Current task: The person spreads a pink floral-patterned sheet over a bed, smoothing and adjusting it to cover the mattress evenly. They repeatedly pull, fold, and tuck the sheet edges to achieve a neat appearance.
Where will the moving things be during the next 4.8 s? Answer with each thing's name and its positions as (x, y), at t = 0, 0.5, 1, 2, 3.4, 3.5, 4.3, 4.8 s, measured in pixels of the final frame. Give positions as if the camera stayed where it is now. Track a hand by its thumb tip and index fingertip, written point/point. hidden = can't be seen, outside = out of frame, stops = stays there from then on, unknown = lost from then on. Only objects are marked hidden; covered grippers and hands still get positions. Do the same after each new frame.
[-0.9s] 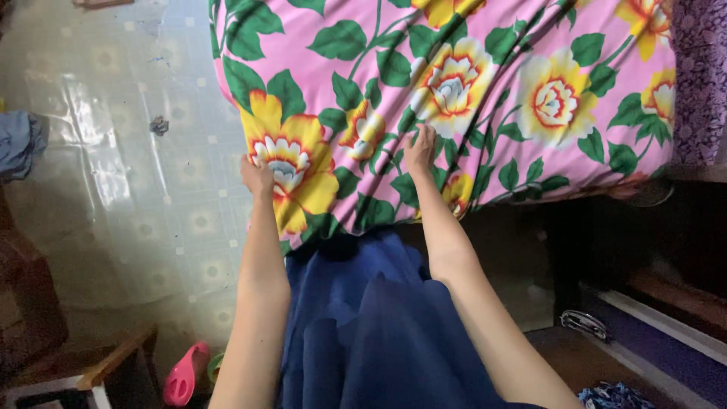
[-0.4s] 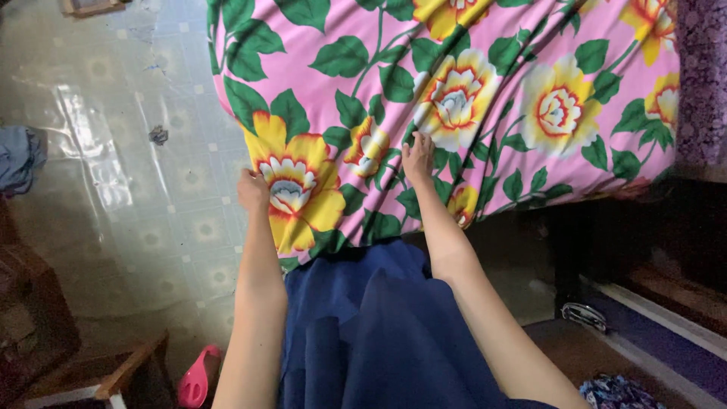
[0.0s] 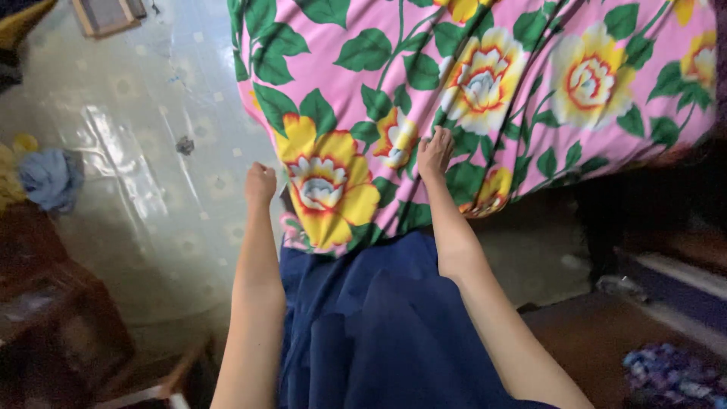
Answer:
pink floral sheet: (454, 97) (415, 108) (392, 103) (363, 97) (372, 95) (369, 90) (368, 99) (370, 99)
left hand: (266, 167)/(263, 169) (243, 142)/(240, 139) (244, 121)/(242, 116) (247, 16)/outside outside outside outside/(250, 17) (261, 5)/(256, 17)
right hand: (423, 136)/(434, 123) (352, 171)/(382, 149) (351, 177)/(378, 153) (326, 247)/(335, 255) (334, 189)/(329, 189) (318, 177)/(314, 182) (332, 216)/(322, 216) (324, 221)/(318, 220)

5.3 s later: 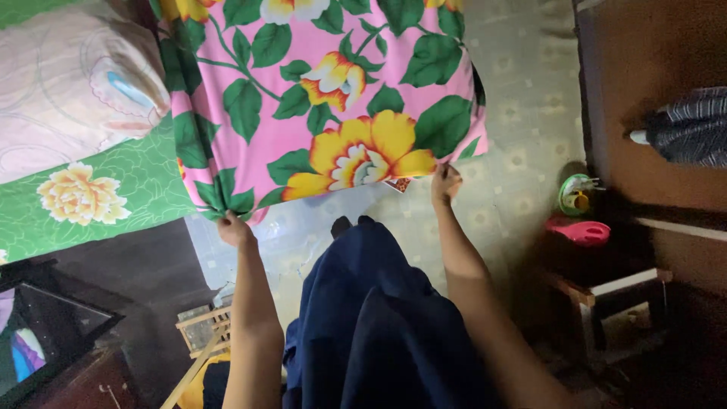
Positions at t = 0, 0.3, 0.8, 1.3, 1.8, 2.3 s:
pink floral sheet: (320, 97) (317, 95) (306, 99) stops
left hand: (228, 206)/(230, 212) (240, 200)/(247, 210) (289, 184)/(295, 186) (331, 168)/(330, 175) (320, 174)/(318, 181) (323, 188)/(321, 191)
right hand: (440, 160)/(435, 166) (439, 164)/(437, 172) (486, 129)/(482, 137) (489, 111)/(491, 109) (487, 103)/(488, 119) (489, 140)/(507, 149)

